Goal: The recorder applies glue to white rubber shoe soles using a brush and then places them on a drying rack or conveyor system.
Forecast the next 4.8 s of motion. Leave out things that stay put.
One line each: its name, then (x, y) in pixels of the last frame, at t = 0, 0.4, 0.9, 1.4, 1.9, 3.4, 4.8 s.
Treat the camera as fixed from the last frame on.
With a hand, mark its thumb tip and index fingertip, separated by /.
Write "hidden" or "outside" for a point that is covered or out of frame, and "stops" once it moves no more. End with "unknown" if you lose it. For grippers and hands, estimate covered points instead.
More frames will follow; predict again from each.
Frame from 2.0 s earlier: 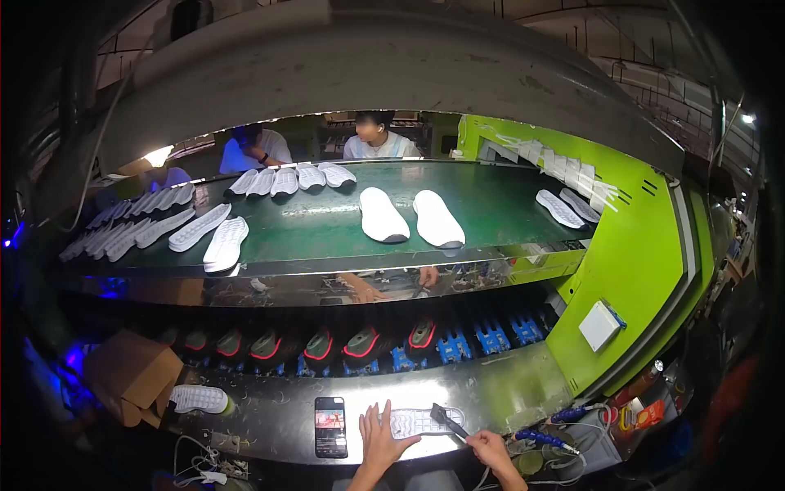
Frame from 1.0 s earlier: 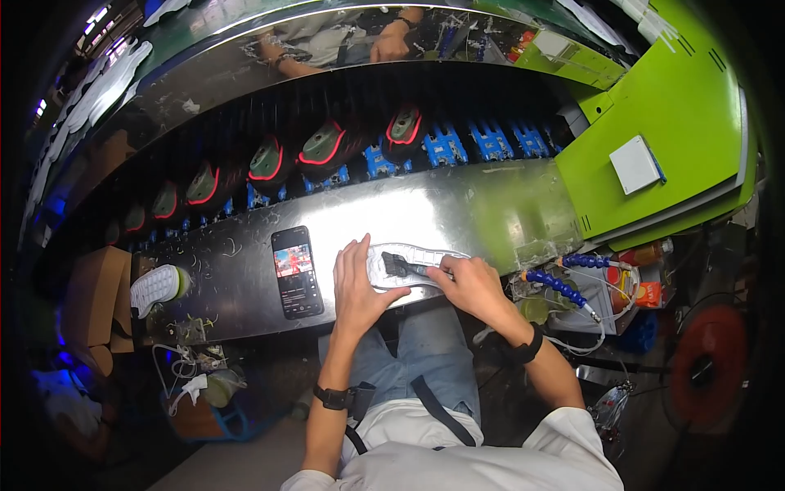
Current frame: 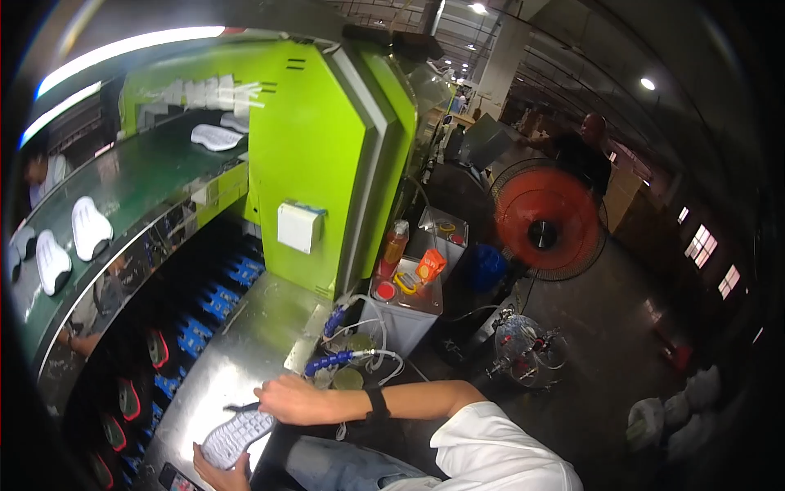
black glue brush with hose: (249, 406) (235, 444) (255, 428) (267, 389) (269, 422) (259, 416) (253, 412)
right hand: (262, 407)/(269, 399) (255, 434)/(239, 431) (289, 415)/(262, 416) (288, 383)/(280, 378) (282, 419)/(290, 422) (269, 413)/(283, 408) (260, 409)/(269, 399)

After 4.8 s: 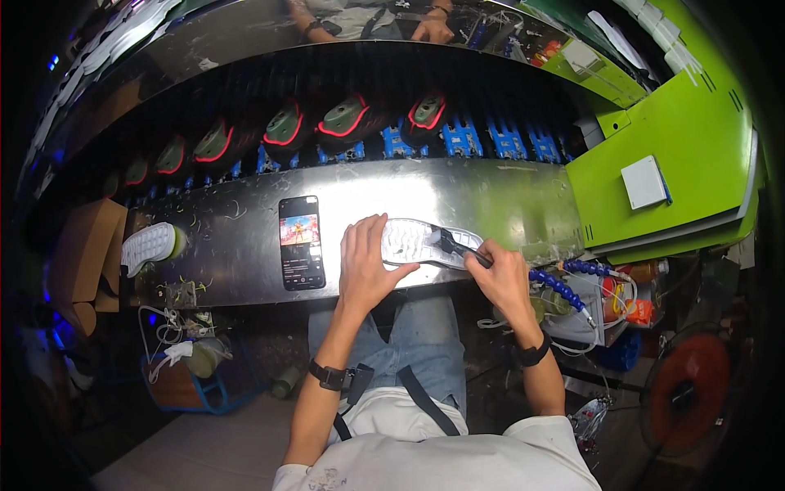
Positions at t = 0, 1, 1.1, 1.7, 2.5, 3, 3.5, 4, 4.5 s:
black glue brush with hose: (459, 248) (468, 253) (469, 252) (467, 252) (464, 251) (474, 251) stops
right hand: (470, 255)/(483, 255) (479, 260)/(490, 262) (478, 259)/(489, 262) (477, 260)/(488, 262) (476, 259)/(485, 261) (483, 259)/(494, 263) stops

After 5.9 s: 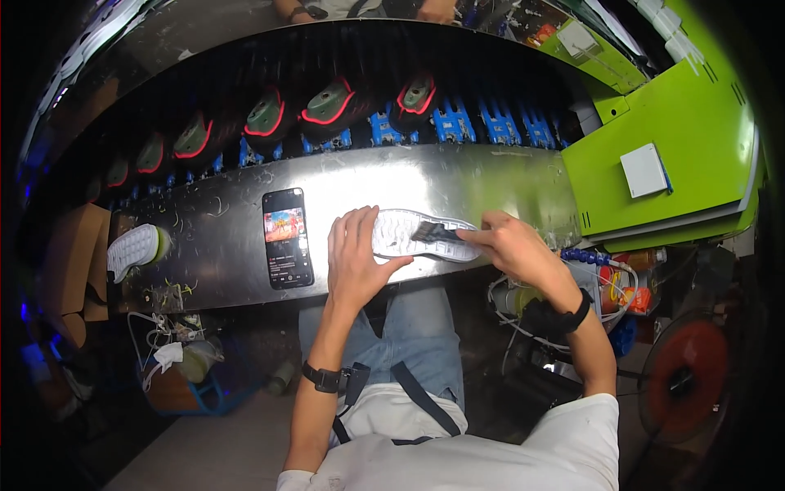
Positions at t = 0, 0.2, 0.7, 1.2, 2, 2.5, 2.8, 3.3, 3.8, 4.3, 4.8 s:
black glue brush with hose: (444, 234) (467, 240) (485, 248) (430, 226) (487, 245) (428, 220) (456, 234) (494, 247) (463, 247) (467, 273) (483, 248)
right hand: (487, 248)/(462, 233) (513, 251)/(487, 237) (525, 258)/(504, 245) (465, 239)/(450, 224) (517, 247)/(501, 241) (470, 232)/(448, 218) (503, 246)/(475, 231) (526, 260)/(510, 244) (488, 289)/(483, 256) (493, 306)/(489, 277) (507, 276)/(505, 258)

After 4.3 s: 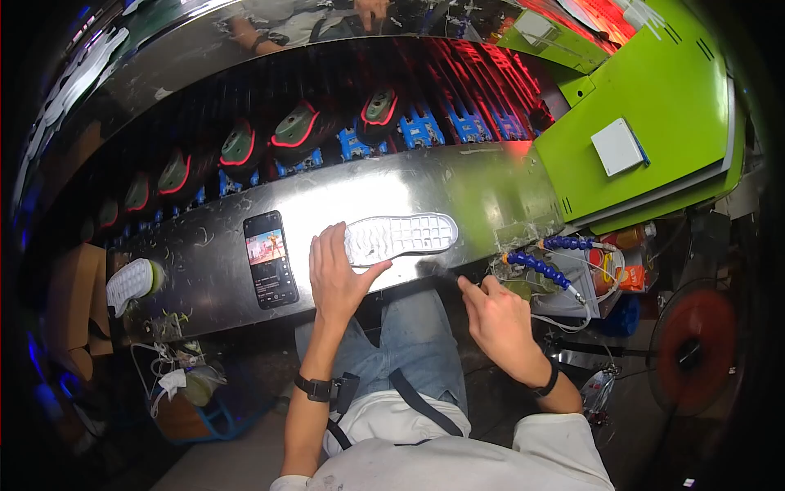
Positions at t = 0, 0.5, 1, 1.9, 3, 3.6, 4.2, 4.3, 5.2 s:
black glue brush with hose: (446, 275) (456, 248) (427, 224) (460, 234) (444, 271) (428, 263) (448, 266) (422, 281) (514, 304)
left hand: (384, 264)/(343, 225) (385, 263)/(346, 227) (385, 263)/(345, 226) (386, 263)/(346, 225) (387, 264)/(347, 232) (385, 259)/(347, 228) (418, 290)/(409, 270) (437, 304)/(439, 292) (247, 233)/(241, 207)
right hand: (477, 304)/(469, 276) (484, 273)/(480, 255) (467, 231)/(452, 219) (494, 232)/(480, 227) (470, 280)/(464, 267) (444, 273)/(433, 262) (465, 305)/(471, 294) (448, 311)/(455, 302) (549, 288)/(523, 292)

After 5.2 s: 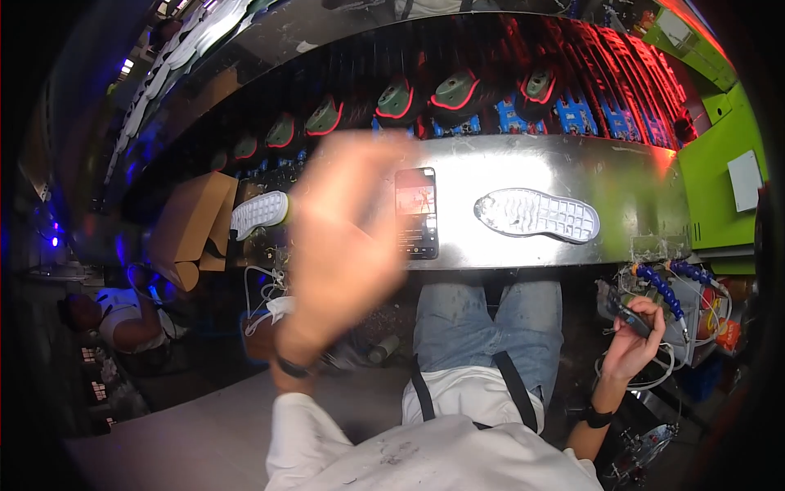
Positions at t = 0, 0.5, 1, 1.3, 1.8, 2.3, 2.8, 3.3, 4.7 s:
black glue brush with hose: (629, 317) (594, 307) (580, 316) (552, 297) (516, 329) (532, 368) (553, 388) (575, 333) (528, 421)
white rubber sole with black toe: (224, 25) (218, 18) (317, 237) (478, 335) (482, 324) (479, 289) (535, 311) (490, 310) (541, 287)
left hand: (410, 181)/(406, 155) (197, 29)/(200, 26) (335, 291)/(318, 242) (459, 384)/(478, 341) (442, 350)/(477, 335) (446, 311)/(497, 287) (510, 285)/(538, 292) (429, 297)/(479, 277) (482, 281)/(529, 269)
right hand: (663, 311)/(641, 307) (599, 315)/(604, 300) (579, 329)/(583, 307) (559, 312)/(560, 289) (508, 338)/(519, 313) (514, 377)/(526, 359) (527, 387)/(535, 367) (564, 349)/(580, 328) (531, 427)/(543, 415)

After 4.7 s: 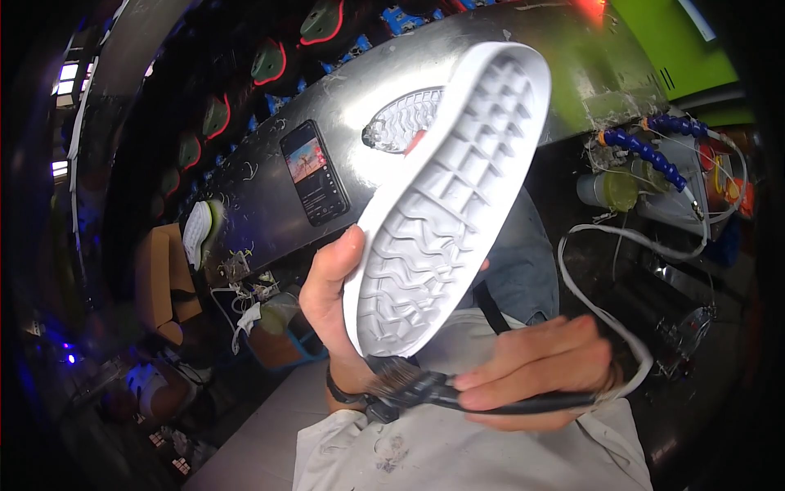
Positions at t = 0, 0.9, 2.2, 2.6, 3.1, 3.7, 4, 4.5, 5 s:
black glue brush with hose: (472, 398) (442, 412) (537, 225) (531, 223) (564, 223) (415, 296) (471, 321) (438, 395) (466, 218)
white rubber sole with black toe: (444, 203) (450, 181) hidden hidden hidden hidden hidden hidden hidden
white rubber sole with black toe: hidden hidden (115, 45) (181, 76) (402, 208) (389, 236) (391, 210) (327, 220) (418, 262)
left hand: (337, 226)/(429, 182) (307, 249)/(413, 168) (139, 53)/(98, 62) unknown
right hand: (487, 401)/(485, 394) (465, 423)/(447, 396) (533, 239)/(531, 205) (481, 242)/(478, 206) (539, 247)/(545, 208) (415, 313)/(396, 280) (446, 343)/(436, 309) (435, 406)/(414, 393) (453, 222)/(457, 188)

